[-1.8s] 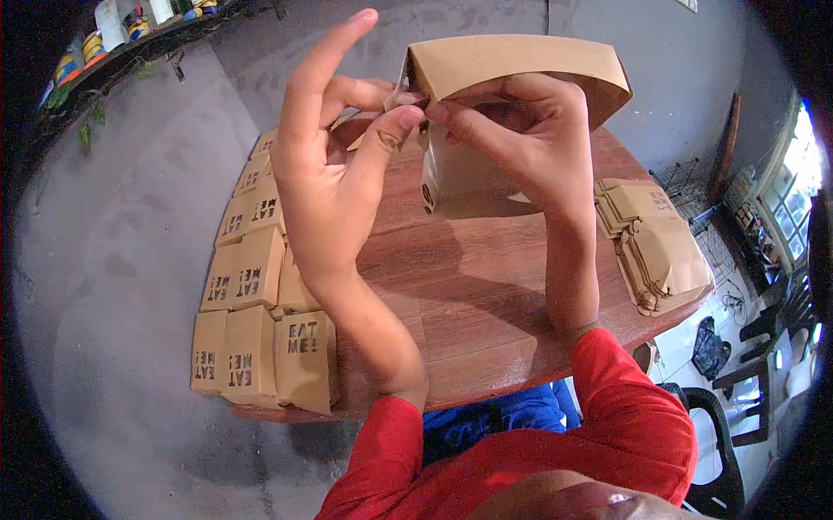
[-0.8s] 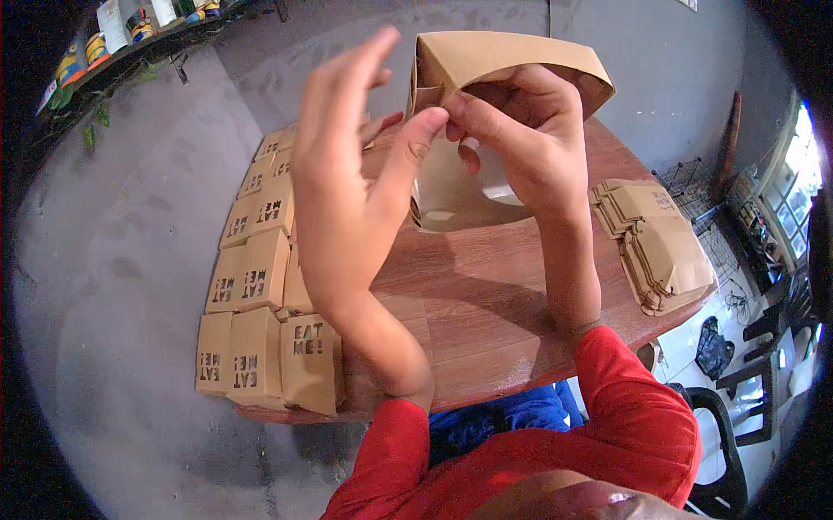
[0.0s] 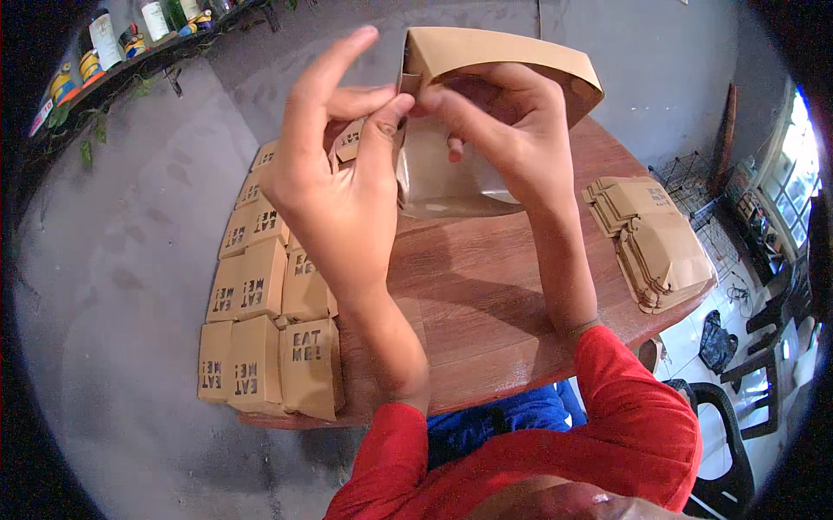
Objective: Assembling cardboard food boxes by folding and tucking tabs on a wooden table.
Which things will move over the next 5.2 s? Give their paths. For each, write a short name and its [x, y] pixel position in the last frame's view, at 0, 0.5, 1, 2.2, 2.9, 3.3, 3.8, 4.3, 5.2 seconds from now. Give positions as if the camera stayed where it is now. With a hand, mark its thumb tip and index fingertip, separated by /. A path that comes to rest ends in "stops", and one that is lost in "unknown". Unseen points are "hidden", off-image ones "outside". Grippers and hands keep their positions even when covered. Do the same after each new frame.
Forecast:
brown cardboard EAT ME! food box: [488, 104] [500, 93] [511, 93] [397, 114] [448, 114] [432, 51] [360, 124] [373, 136] [360, 133]
left hand: [395, 99]/[351, 33] [400, 113]/[360, 34] [443, 114]/[410, 37] [315, 107]/[295, 93] [341, 112]/[313, 78] [423, 113]/[313, 49] [319, 99]/[265, 56] [283, 129]/[273, 105] [299, 90]/[288, 52]
right hand: [430, 94]/[425, 78] [435, 97]/[424, 83] [457, 107]/[437, 81] [378, 228]/[345, 191] [530, 52]/[507, 19] [550, 46]/[557, 6] [390, 107]/[376, 59] [377, 140]/[362, 76] [359, 98]/[356, 56]

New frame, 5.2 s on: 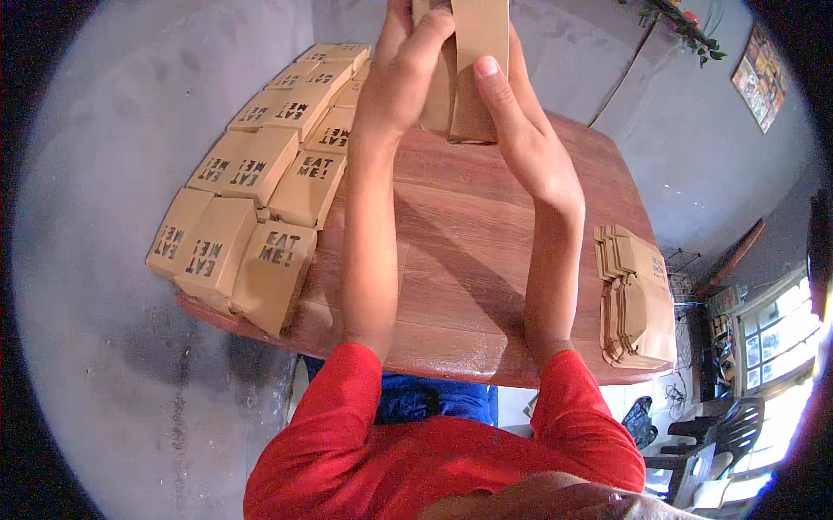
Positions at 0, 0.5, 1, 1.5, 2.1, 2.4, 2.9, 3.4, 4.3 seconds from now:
brown cardboard EAT ME! food box: [462, 65] [486, 38] [479, 42] [545, 92] [633, 108] [511, 36] [461, 50] [492, 27] [463, 30]
left hand: outside [527, 38]/outside [516, 62]/outside [579, 86]/[560, 9] [623, 174]/[619, 39] [499, 31]/outside [454, 37]/[443, 26] [509, 83]/[489, 45] [486, 80]/[452, 51]
right hand: [501, 31]/outside [467, 96]/[501, 19] [497, 124]/[501, 32] [568, 76]/[560, 27] [711, 105]/[666, 60] [544, 42]/[584, 12] [454, 58]/[527, 13] [524, 47]/[575, 34] [545, 63]/[605, 51]

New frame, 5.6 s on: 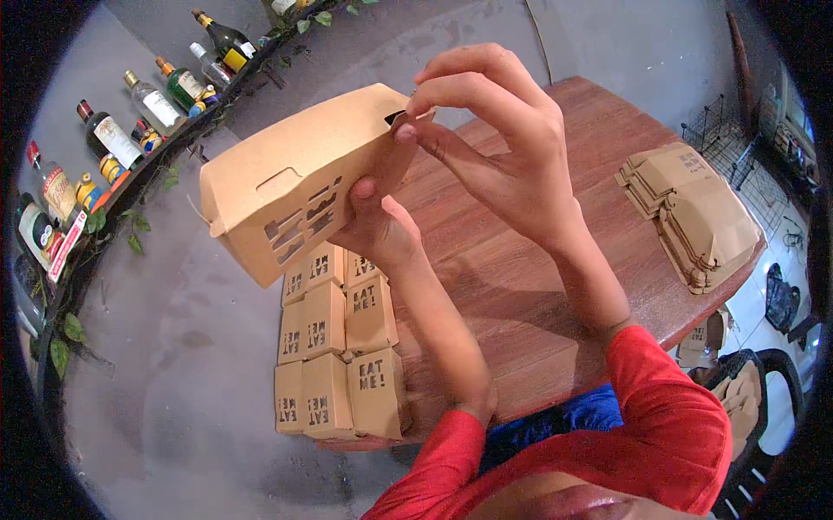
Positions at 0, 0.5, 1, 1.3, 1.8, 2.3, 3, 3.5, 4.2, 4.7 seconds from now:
brown cardboard EAT ME! food box: [310, 179] [303, 188] [313, 168] [358, 120] [406, 118] [343, 129] [377, 160] [404, 179] stops
left hand: [361, 179]/[290, 168] [357, 184]/[292, 168] [341, 190]/[313, 151] [334, 151]/[357, 118] [371, 131]/[421, 108] [361, 155]/[271, 167] [386, 163]/[300, 137] [381, 151]/[344, 130] [371, 151]/[353, 130] [370, 153]/[357, 131]
right hand: [420, 129]/[421, 105] [413, 139]/[403, 119] [406, 144]/[405, 106] [425, 113]/[384, 83] [455, 209]/[411, 110] [472, 67]/[426, 72] [409, 171]/[394, 76] [395, 157]/[391, 88] [397, 146]/[396, 105] [392, 144]/[397, 109]

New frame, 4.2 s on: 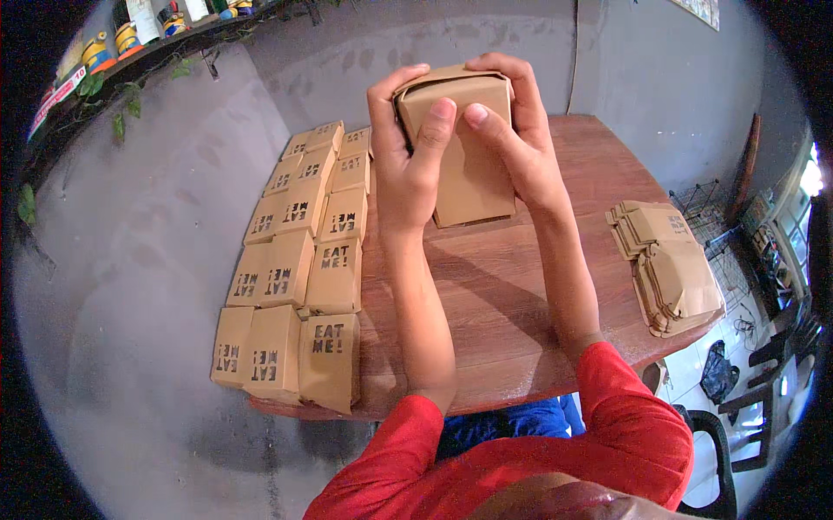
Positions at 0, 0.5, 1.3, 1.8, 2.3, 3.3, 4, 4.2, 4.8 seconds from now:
brown cardboard EAT ME! food box: [459, 146] [459, 145] [441, 73] [412, 101] [472, 106] [407, 177] [396, 164] stops
left hand: [448, 100]/[427, 75] [449, 101]/[432, 78] [418, 135]/[340, 68] [386, 109]/[362, 72] [421, 89]/[405, 77] [630, 156]/[565, 75] [635, 234]/[581, 130] [648, 244]/[612, 149] [678, 254]/[648, 160]
right hand: [469, 107]/[475, 71] [467, 102]/[475, 75] [476, 116]/[461, 79] [447, 111]/[468, 44] [547, 60]/[520, 71] [427, 164]/[428, 171] [401, 156]/[407, 165] [405, 156]/[409, 165] [404, 157]/[415, 169]

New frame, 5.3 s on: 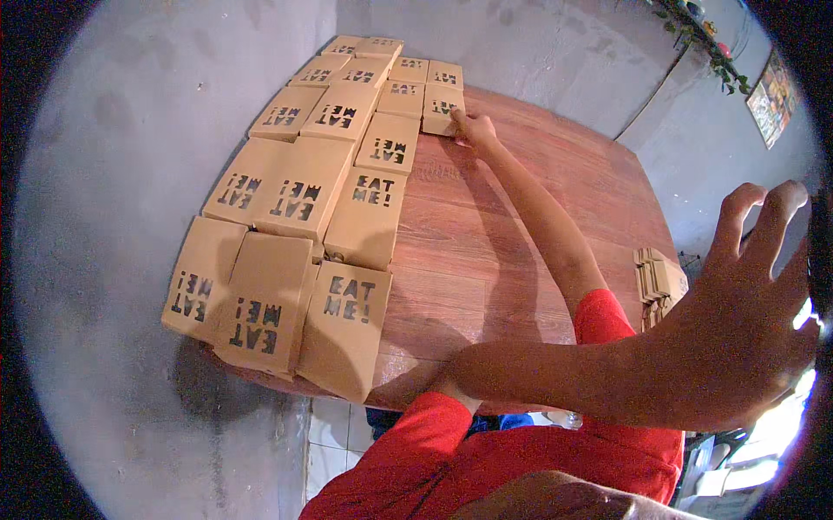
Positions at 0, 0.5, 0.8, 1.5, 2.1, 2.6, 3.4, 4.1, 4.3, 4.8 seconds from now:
brown die-cut cardboard box blank: [669, 277] [669, 277] [669, 277] [669, 277] [669, 277] [669, 277] [669, 277] [671, 303] [681, 301] [739, 349]
left hand: [791, 366]/[806, 323] [790, 358]/[802, 315] [780, 374]/[791, 329] [650, 350]/[666, 334] [640, 359]/[650, 348] [634, 365]/[645, 352] [634, 372]/[643, 361] [633, 371]/[641, 361] [633, 371]/[641, 360] [665, 266]/[660, 281]
right hand: [451, 109]/[454, 123] [443, 127]/[445, 118] [474, 141]/[470, 127] [615, 421]/[615, 402] [677, 370]/[683, 359] [672, 319]/[681, 308] [658, 245]/[657, 246] [669, 242]/[666, 248] [689, 234]/[683, 246] [798, 266]/[786, 250]

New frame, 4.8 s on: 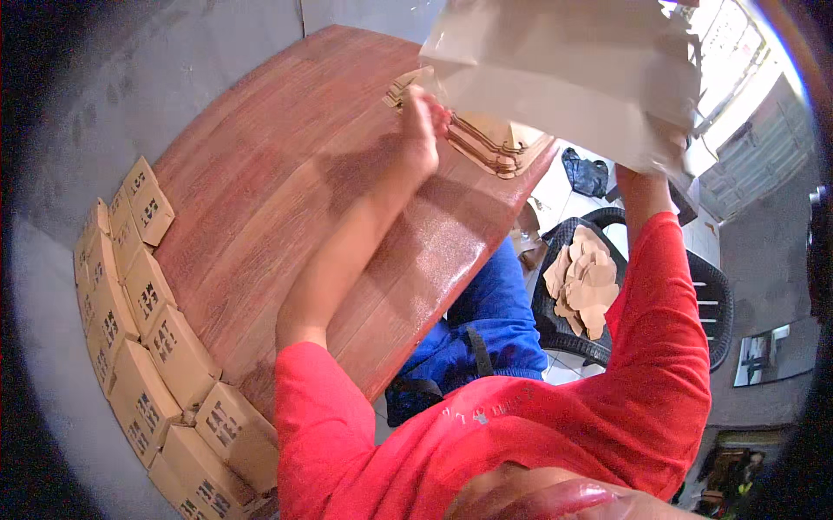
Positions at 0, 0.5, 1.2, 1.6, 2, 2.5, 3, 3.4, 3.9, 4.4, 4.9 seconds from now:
brown die-cut cardboard box blank: [566, 71] [374, 54] [207, 43] [220, 46] [270, 40] outside outside outside outside outside outside
left hand: [413, 84]/[431, 97] [290, 8]/[278, 5] [123, 92]/[116, 89] [130, 74]/[74, 113] [244, 8]/[253, 6] [244, 3]/outside outside outside outside [277, 4]/outside [293, 10]/[239, 21]
right hand: outside outside outside outside [300, 56]/[284, 25] [300, 30]/[287, 14] [302, 20]/outside [314, 12]/outside [304, 3]/outside outside outside

